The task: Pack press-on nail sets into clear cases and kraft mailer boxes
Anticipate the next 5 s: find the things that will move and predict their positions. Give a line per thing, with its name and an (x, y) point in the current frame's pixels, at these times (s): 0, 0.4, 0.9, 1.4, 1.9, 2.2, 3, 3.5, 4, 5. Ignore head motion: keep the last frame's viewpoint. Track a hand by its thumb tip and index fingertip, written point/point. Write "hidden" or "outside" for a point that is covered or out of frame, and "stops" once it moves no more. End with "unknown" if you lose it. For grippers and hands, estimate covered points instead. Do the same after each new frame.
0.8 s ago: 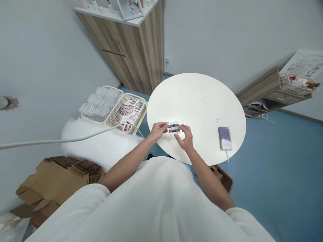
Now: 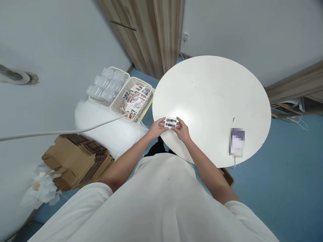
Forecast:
card of dark press-on nails: (171, 123) (163, 117) (163, 117) (162, 113) (162, 107) stops
left hand: (169, 128)/(166, 118) (159, 122)/(160, 112) (158, 122)/(160, 114) (156, 122)/(159, 116) (156, 116)/(159, 110) (156, 116)/(159, 110) (155, 120)/(156, 112) (142, 129)/(141, 122) (109, 132)/(108, 126) (111, 100)/(104, 101)
right hand: (172, 128)/(177, 117) (164, 123)/(168, 113) (163, 123)/(168, 115) (159, 124)/(161, 119) (158, 119)/(161, 113) unknown

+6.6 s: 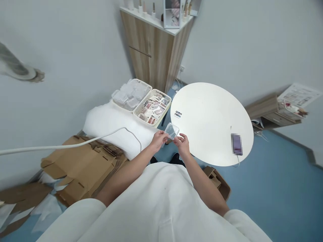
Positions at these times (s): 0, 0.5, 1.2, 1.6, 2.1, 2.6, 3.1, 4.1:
clear hinged plastic case: (172, 131) (200, 137) (210, 136) (213, 137) (215, 139) (216, 138) (218, 138) (212, 139)
left hand: (169, 136)/(166, 135) (198, 135)/(195, 133) (210, 137)/(205, 136) (212, 143)/(208, 131) (215, 145)/(213, 132) (218, 145)/(214, 132) (219, 143)/(214, 133) (212, 145)/(208, 141)
right hand: (176, 138)/(179, 135) (209, 139)/(207, 136) (216, 148)/(217, 138) (218, 145)/(219, 138) (219, 146)/(220, 140) (220, 146)/(222, 140) (225, 145)/(225, 139) (224, 138)/(217, 138)

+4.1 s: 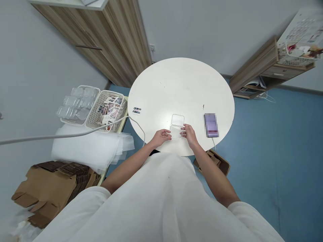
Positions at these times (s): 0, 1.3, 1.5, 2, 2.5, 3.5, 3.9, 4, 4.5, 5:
card of dark press-on nails: (137, 110) (137, 110) (137, 110) (137, 110) (137, 110) (139, 112) (153, 120) (160, 124) (176, 130) (176, 129)
left hand: (172, 138)/(170, 133) (170, 137)/(170, 130) (170, 137)/(170, 130) (170, 138)/(169, 131) (141, 125)/(141, 121) (137, 117)/(137, 108) (150, 125)/(153, 114) (156, 129)/(160, 118) (172, 136)/(174, 125) (171, 135)/(174, 125)
right hand: (186, 125)/(182, 126) (179, 138)/(180, 130) (178, 138)/(180, 130) (178, 138)/(181, 130) (177, 129)/(181, 123) (143, 118)/(145, 109) (157, 128)/(160, 116) (163, 132)/(167, 120) (178, 137)/(180, 126) (178, 136)/(179, 126)

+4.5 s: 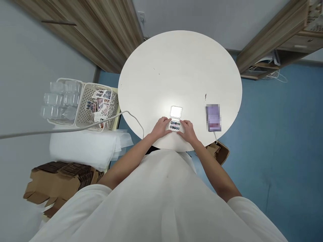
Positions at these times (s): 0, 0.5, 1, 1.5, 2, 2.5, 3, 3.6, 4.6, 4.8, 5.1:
card of dark press-on nails: (175, 126) (175, 123) (175, 124) (174, 124) (170, 125) (157, 127) (151, 131) (154, 131) (174, 132) (176, 132) (172, 131)
clear hinged plastic case: (176, 121) (176, 121) (176, 121) (175, 120) (170, 122) (157, 123) (152, 127) (153, 131) (174, 132) (176, 132) (172, 130)
left hand: (171, 131)/(172, 120) (170, 130)/(172, 119) (170, 129)/(172, 118) (170, 126)/(167, 121) (167, 125)/(164, 125) (149, 127)/(153, 121) (143, 130)/(149, 125) (146, 131)/(151, 125) (167, 134)/(169, 128) (171, 137)/(172, 131) (168, 135)/(169, 130)
right hand: (178, 132)/(179, 120) (177, 130)/(178, 120) (177, 130)/(179, 119) (179, 128)/(181, 118) (175, 130)/(176, 120) (162, 131)/(167, 121) (159, 123)/(160, 117) (163, 132)/(160, 126) (180, 136)/(182, 128) (181, 136)/(183, 128) (177, 134)/(180, 125)

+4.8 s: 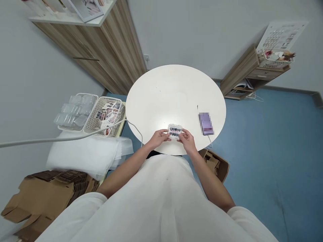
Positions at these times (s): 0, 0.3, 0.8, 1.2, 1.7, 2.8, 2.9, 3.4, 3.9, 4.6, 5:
card of dark press-on nails: (175, 132) (172, 131) (158, 126) (140, 122) (138, 122) (134, 112) stops
clear hinged plastic case: (175, 131) (172, 131) (158, 126) (140, 121) (138, 122) (134, 112) stops
left hand: (171, 135)/(171, 133) (169, 134)/(169, 132) (153, 131)/(153, 124) (136, 126)/(136, 120) (134, 126)/(134, 121) (131, 121)/(131, 114) (131, 121)/(131, 114) (132, 124)/(128, 117) (133, 149)/(131, 144) (98, 175)/(97, 172) (89, 160)/(92, 157)
right hand: (179, 134)/(181, 130) (176, 133)/(178, 127) (162, 128)/(165, 122) (141, 127)/(145, 116) (139, 128)/(144, 119) (132, 119)/(139, 112) (133, 119)/(139, 112) (132, 126)/(140, 116) (137, 143)/(140, 134) (92, 179)/(95, 175) (103, 158)/(98, 150)

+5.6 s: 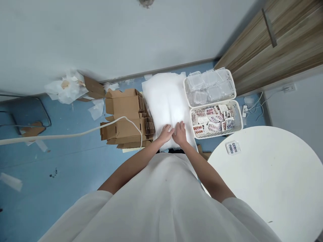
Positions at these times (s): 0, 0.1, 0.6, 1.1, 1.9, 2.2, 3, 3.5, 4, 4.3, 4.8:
white foam wrap sheet: (168, 110) (167, 109) (167, 112) (167, 117) (191, 142) (212, 166) (239, 200) stops
left hand: (174, 128)/(172, 126) (173, 128)/(173, 127) (165, 125)/(167, 128) (165, 133)/(165, 130) (175, 146)/(170, 134) (191, 158)/(192, 145) (213, 186)/(221, 178) (214, 185)/(224, 179) (207, 189)/(214, 187) (212, 188)/(220, 186) (212, 188)/(221, 186)
right hand: (173, 134)/(177, 123) (171, 135)/(172, 124) (172, 129)/(173, 122) (185, 131)/(183, 120) (204, 160)/(205, 150) (220, 185)/(229, 179) (220, 205)/(236, 207) (221, 207)/(235, 210) (210, 204)/(215, 200) (215, 204)/(219, 200) (217, 206)/(221, 202)

